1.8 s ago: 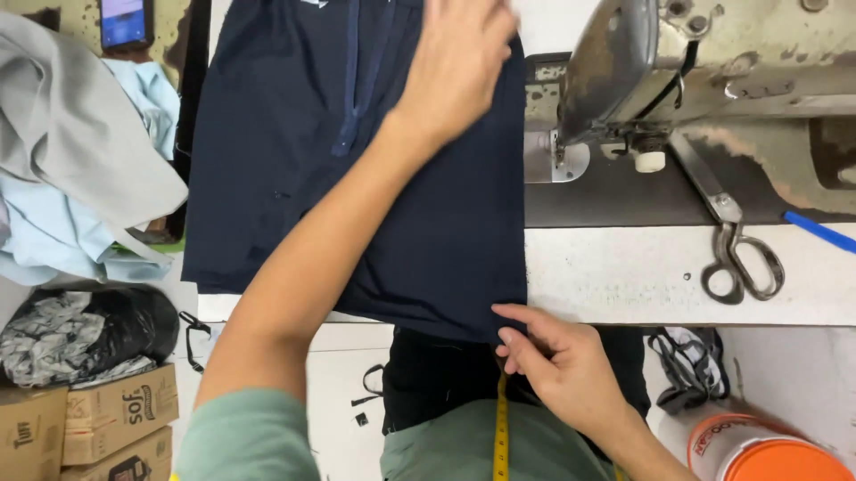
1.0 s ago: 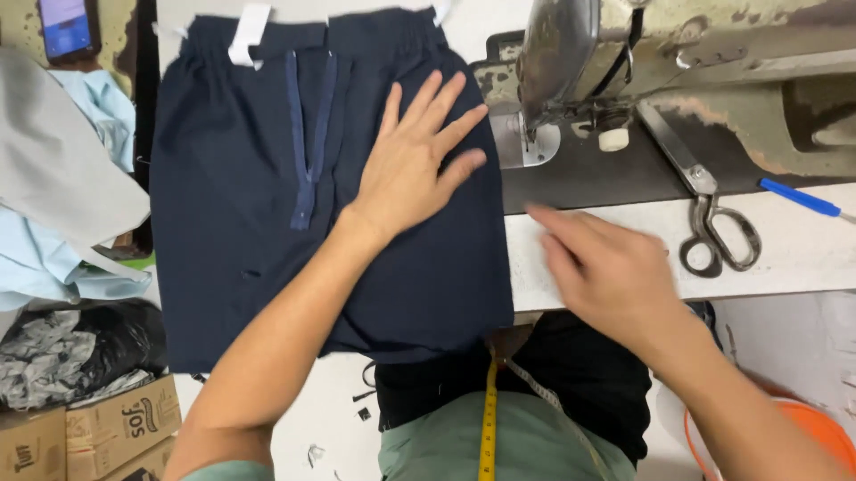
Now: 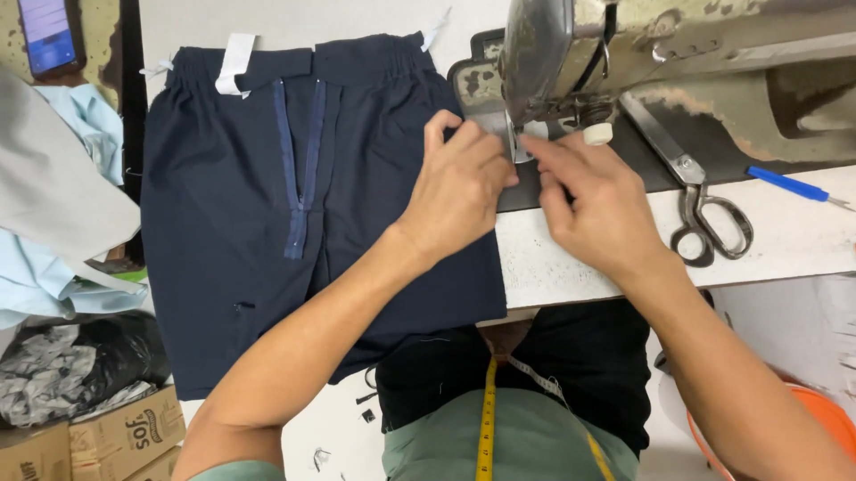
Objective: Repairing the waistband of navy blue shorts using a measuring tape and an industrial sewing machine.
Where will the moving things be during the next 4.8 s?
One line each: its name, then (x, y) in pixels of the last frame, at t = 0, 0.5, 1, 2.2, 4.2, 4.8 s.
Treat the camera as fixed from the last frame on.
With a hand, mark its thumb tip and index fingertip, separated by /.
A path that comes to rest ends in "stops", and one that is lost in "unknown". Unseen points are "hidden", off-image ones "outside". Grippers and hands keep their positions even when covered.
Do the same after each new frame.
navy blue shorts: (321, 214) (320, 213) (325, 219) (333, 215) (359, 205) (355, 231)
left hand: (521, 173)/(503, 179) (466, 131)/(475, 106) (465, 129)/(462, 127) (503, 190)/(492, 128) (529, 199)/(520, 97) (536, 339)/(548, 303)
right hand: (549, 170)/(530, 148) (479, 246)/(485, 203) (460, 171)/(465, 145) (511, 155)/(531, 142) (713, 222)/(701, 211) (531, 346)/(545, 365)

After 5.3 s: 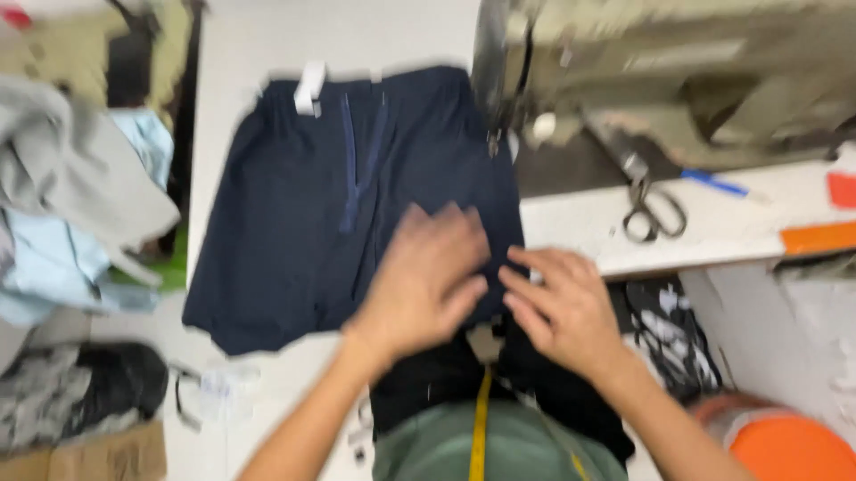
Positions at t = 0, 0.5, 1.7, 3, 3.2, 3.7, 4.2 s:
navy blue shorts: (358, 207) (367, 198) (361, 211) (369, 182) (373, 177) (362, 178) (362, 178)
left hand: (483, 294)/(487, 265) (474, 263)/(458, 197) (484, 306)/(486, 287) (502, 245)/(480, 175) (503, 257)/(481, 175) (472, 365)/(462, 385) (495, 389)/(493, 412)
right hand: (508, 299)/(497, 279) (503, 279)/(504, 254) (510, 303)/(498, 279) (522, 280)/(516, 262) (517, 275)/(513, 250) (689, 280)/(682, 271) (516, 351)/(500, 378)

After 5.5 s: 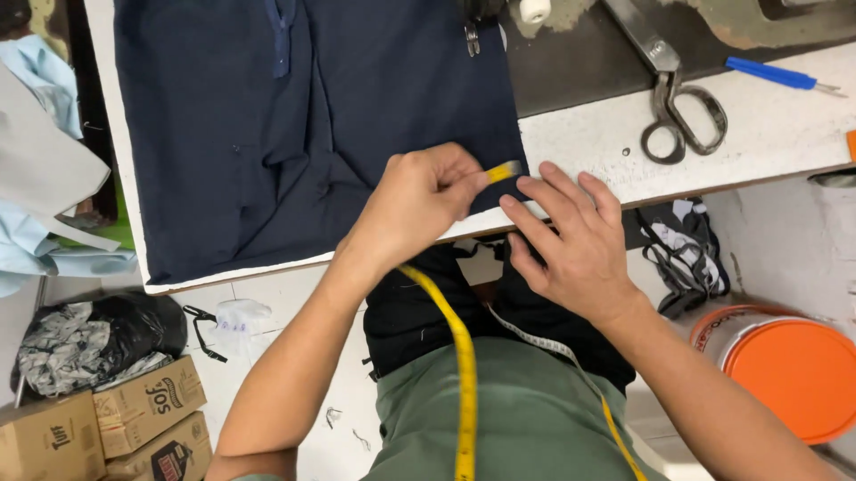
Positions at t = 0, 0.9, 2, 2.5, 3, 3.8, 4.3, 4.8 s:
yellow measuring tape: (464, 354) (486, 357) (474, 364) (479, 364) (485, 350) (464, 352) (466, 339) (460, 362)
left hand: (480, 178)/(485, 184) (468, 192)/(470, 195) (465, 186)/(470, 189) (460, 201)/(469, 194) (456, 188)/(466, 167) (467, 206)/(480, 195) (454, 203)/(475, 189) (458, 205)/(476, 192)
right hand: (507, 231)/(498, 199) (523, 226)/(531, 187) (507, 237)/(490, 207) (511, 234)/(500, 200) (518, 231)/(504, 201) (518, 235)/(505, 196) outside outside/(820, 139)

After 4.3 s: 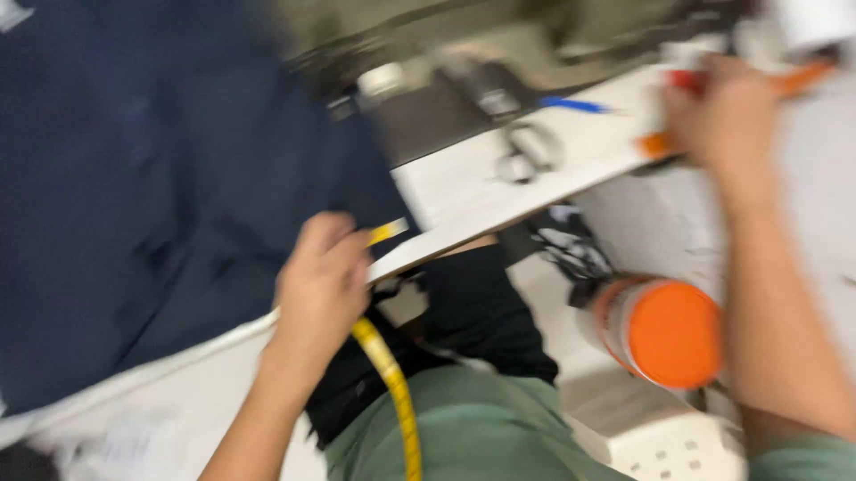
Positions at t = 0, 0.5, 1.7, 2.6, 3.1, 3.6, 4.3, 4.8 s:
navy blue shorts: (174, 187) (174, 187) (174, 187) (174, 187) (196, 189) (196, 193) (185, 171) (174, 156)
yellow measuring tape: (396, 381) (395, 406) (385, 404) (388, 442) (407, 397) stops
red tailor's chalk: (685, 81) (632, 116) (379, 233) (569, 155) (645, 124) stops
left hand: (350, 253)/(367, 237) (354, 255)/(368, 239) (347, 251)/(355, 233) (363, 284)/(366, 275) (386, 228)/(336, 154) (385, 248)/(371, 222) (374, 262)/(371, 210) (357, 225)/(356, 170)
right hand: (666, 95)/(690, 90) (623, 107)/(616, 149) (399, 225)/(404, 232) (647, 95)/(645, 75) (429, 251)/(406, 223) (428, 251)/(407, 220) (422, 226)/(403, 199) (405, 188)/(390, 162)

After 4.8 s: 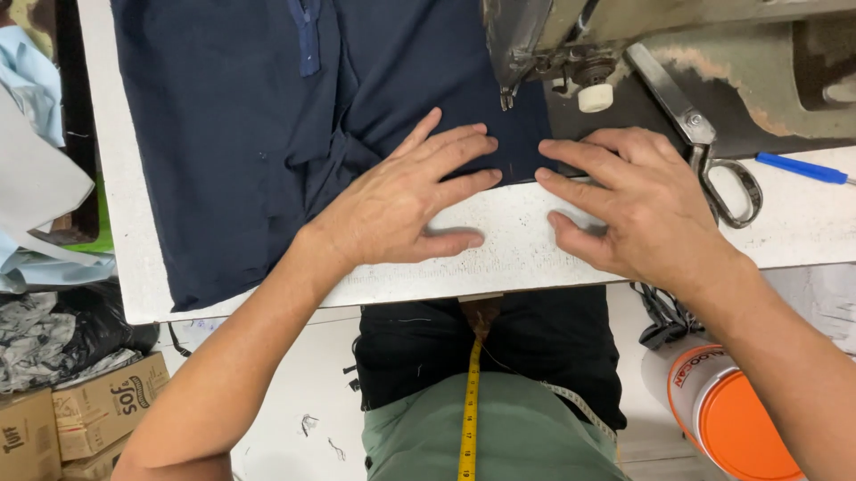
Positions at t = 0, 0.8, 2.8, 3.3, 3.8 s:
navy blue shorts: (321, 114) (304, 77) (296, 17) (301, 25) (256, 48)
left hand: (483, 237)/(502, 178) (476, 192)/(497, 126) (486, 85)/(493, 59) (520, 23)/outside outside
right hand: (548, 210)/(542, 179) (546, 164)/(537, 130) unknown

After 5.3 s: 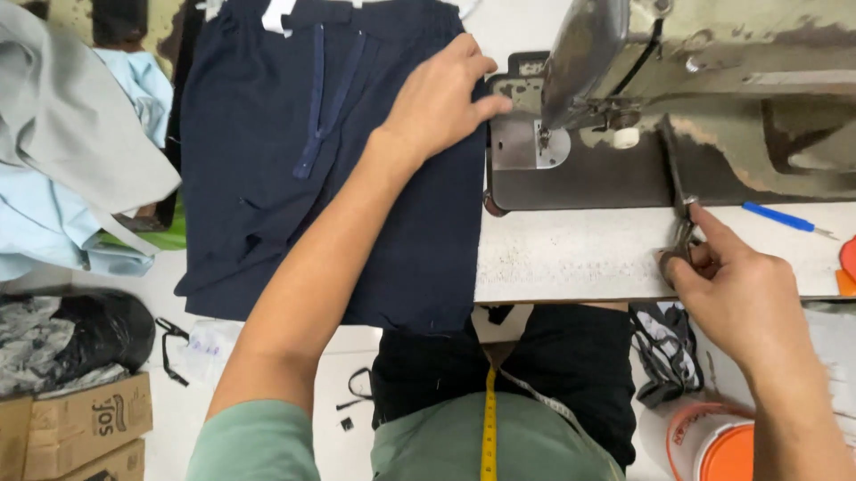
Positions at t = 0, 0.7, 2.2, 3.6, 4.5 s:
navy blue shorts: (334, 171) (335, 189) (365, 277) (423, 263) (398, 227)
large metal scissors: (682, 207) (516, 264) (673, 207) stops
left hand: (499, 91)/(482, 70) (472, 138)/(474, 152) (325, 138)/(319, 145) (562, 165)/(549, 164) (513, 144)/(502, 152)
right hand: (679, 266)/(691, 212) (577, 290)/(510, 278) (453, 256)/(463, 203) (546, 339)/(565, 355) (541, 205)/(553, 165)

